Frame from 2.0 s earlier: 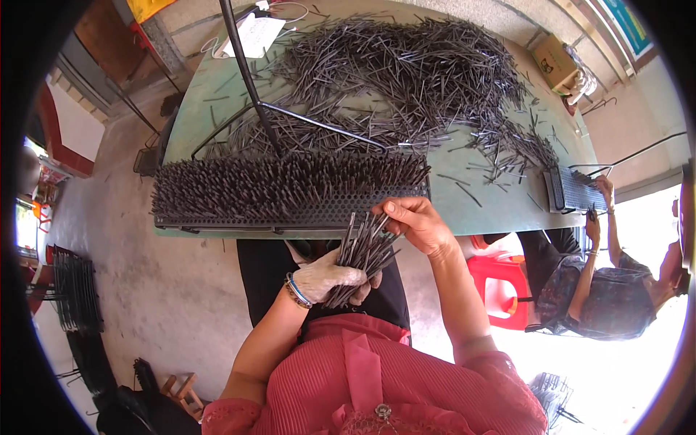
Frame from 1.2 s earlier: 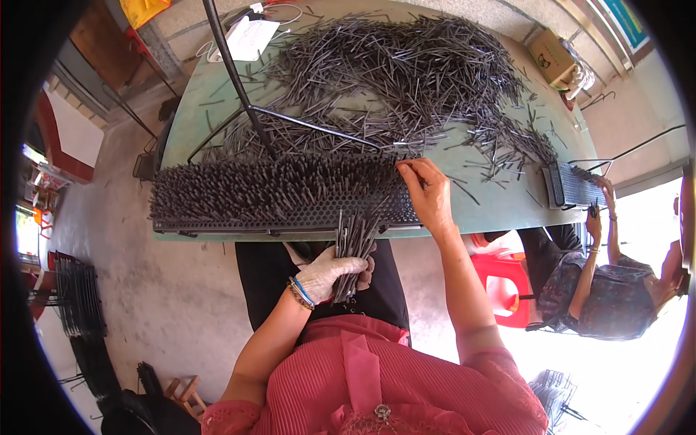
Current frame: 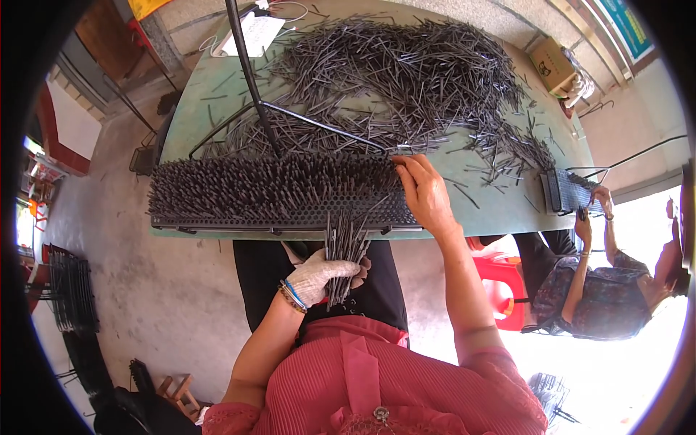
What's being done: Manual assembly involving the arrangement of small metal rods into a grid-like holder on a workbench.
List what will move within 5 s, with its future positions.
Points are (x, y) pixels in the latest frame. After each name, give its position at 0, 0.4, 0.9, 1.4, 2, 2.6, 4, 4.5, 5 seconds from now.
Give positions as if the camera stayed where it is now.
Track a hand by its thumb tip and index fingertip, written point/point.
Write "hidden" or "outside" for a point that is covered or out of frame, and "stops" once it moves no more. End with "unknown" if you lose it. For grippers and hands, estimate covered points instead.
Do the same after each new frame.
bundle of thin dark metal rods: (343, 253) (340, 254) (317, 255) (345, 250) (350, 255) (353, 251) (327, 252) (331, 249) (343, 248)
thin dark metal rod: hidden hidden hidden hidden (372, 237) (400, 205) hidden hidden hidden
left hand: (355, 267)/(362, 254) (352, 267)/(358, 254) (330, 270)/(338, 255) (357, 260)/(365, 253) (364, 273)/(370, 261) (367, 261)/(372, 254) (341, 267)/(348, 254) (345, 260)/(353, 248) (357, 258)/(362, 246)
right hand: (402, 169)/(398, 159) (393, 179)/(392, 166) (368, 239)/(360, 222) (396, 179)/(397, 168) (374, 209)/(369, 210) (428, 168)/(418, 168) (379, 231)/(371, 217) (405, 180)/(410, 170) (395, 184)/(399, 174)

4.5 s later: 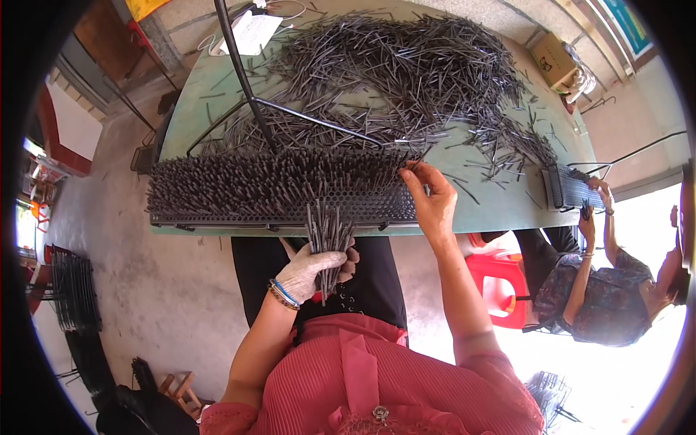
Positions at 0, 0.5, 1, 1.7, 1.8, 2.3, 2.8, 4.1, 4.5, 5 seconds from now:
bundle of thin dark metal rods: (328, 245) (341, 244) (346, 244) stops
thin dark metal rod: hidden hidden hidden hidden hidden hidden hidden (396, 198) (408, 169) hidden
left hand: (342, 256)/(351, 244) (355, 255)/(360, 243) (360, 254)/(366, 243) stops
right hand: (403, 175)/(408, 165) (392, 179)/(397, 169) (386, 178)/(387, 168) (387, 180)/(390, 171) (387, 181)/(389, 171) (400, 179)/(408, 153) (392, 180)/(390, 161) (418, 182)/(415, 176) (417, 167)/(418, 161) (410, 174)/(412, 166)

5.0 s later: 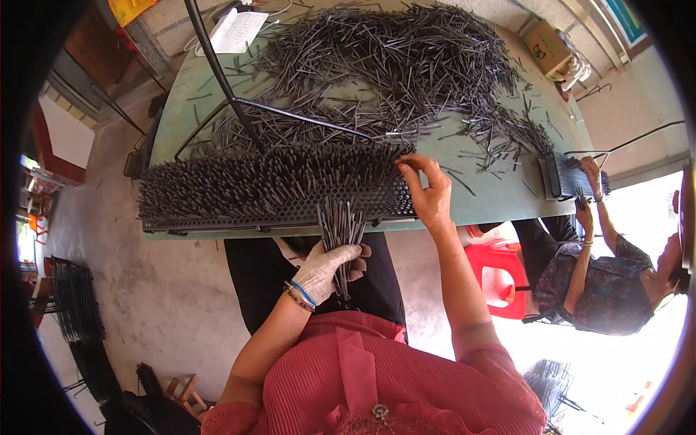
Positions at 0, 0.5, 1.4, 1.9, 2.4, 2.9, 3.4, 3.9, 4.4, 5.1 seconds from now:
thin dark metal rod: hidden hidden hidden (375, 228) (404, 165) hidden hidden hidden hidden hidden
left hand: (356, 248)/(360, 244) (354, 248)/(360, 243) (355, 248)/(360, 241) (358, 247)/(367, 240) (357, 246)/(363, 242) (355, 251)/(361, 243) (356, 244)/(362, 240) (354, 246)/(361, 239) (356, 244)/(363, 239) (367, 246)/(375, 242)
right hand: (401, 168)/(403, 159) (399, 171)/(401, 157) (401, 173)/(402, 163) (384, 207)/(382, 209) (409, 167)/(415, 161) (390, 174)/(395, 165) (398, 168)/(405, 146) (399, 171)/(403, 153) (372, 217)/(375, 209) (389, 211)/(385, 216)

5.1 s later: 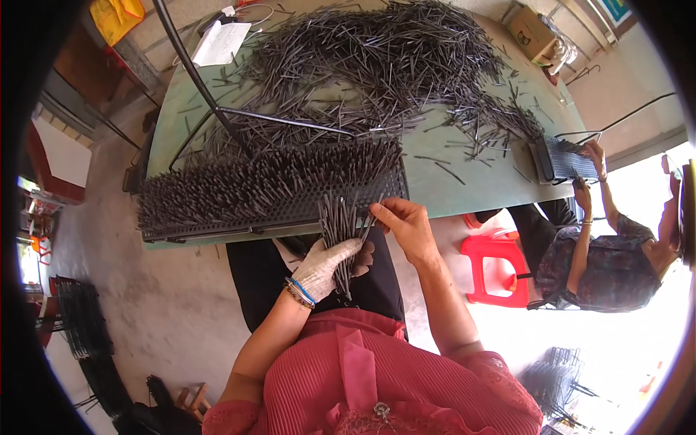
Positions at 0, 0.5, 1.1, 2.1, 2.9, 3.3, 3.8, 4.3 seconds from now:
thin dark metal rod: (370, 223) (403, 155) hidden hidden hidden hidden hidden hidden
thin dark metal rod: hidden hidden hidden hidden hidden (362, 214) (403, 164) hidden
left hand: (356, 241)/(364, 237) (352, 237)/(358, 235) (350, 234)/(358, 234) (351, 235)/(356, 234) (346, 230)/(353, 234) (354, 239)/(360, 240) stops
right hand: (375, 206)/(372, 211) (407, 156)/(407, 152) (396, 161)/(398, 156) (394, 160)/(395, 149) (389, 175)/(393, 164) (368, 193)/(362, 195) (420, 151)/(419, 147) (393, 166)/(396, 158)

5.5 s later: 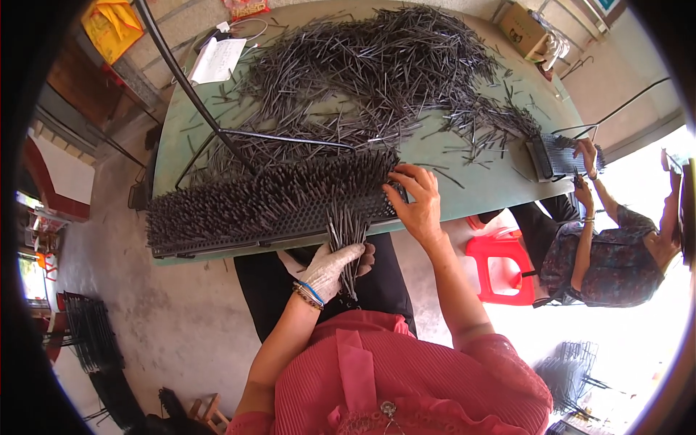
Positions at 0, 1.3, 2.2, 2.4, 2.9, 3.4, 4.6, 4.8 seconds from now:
right hand: (390, 186)/(395, 177) (415, 164)/(417, 159) (408, 171)/(412, 163) (407, 172)/(410, 163) (399, 180)/(403, 172) (402, 180)/(407, 174) (412, 155)/(416, 139) (406, 162)/(408, 146)

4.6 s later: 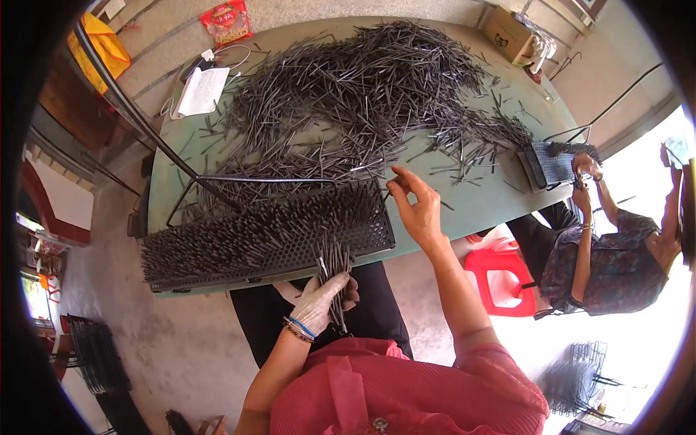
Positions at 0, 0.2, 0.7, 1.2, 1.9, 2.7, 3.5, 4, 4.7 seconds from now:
bundle of thin dark metal rods: (334, 277) (334, 278) (333, 278) (339, 283) (336, 278) (332, 281) (318, 288) (307, 290) (305, 288)
thin dark metal rod: hidden hidden hidden (351, 257) (386, 204) hidden hidden hidden hidden
left hand: (342, 274)/(347, 276) (343, 279)/(348, 275) (348, 287)/(353, 277) (350, 296)/(352, 287) (343, 280)/(347, 285) (340, 288)/(343, 287) (329, 306)/(332, 297) (319, 298)/(324, 287) (315, 296)/(322, 290)
right hand: (393, 184)/(397, 167) (388, 192)/(389, 175) (367, 228)/(368, 219) (359, 237)/(360, 235) (407, 192)/(405, 189) (362, 238)/(365, 229) (327, 252)/(323, 253) (313, 212)/(313, 205) (303, 220)/(300, 212)

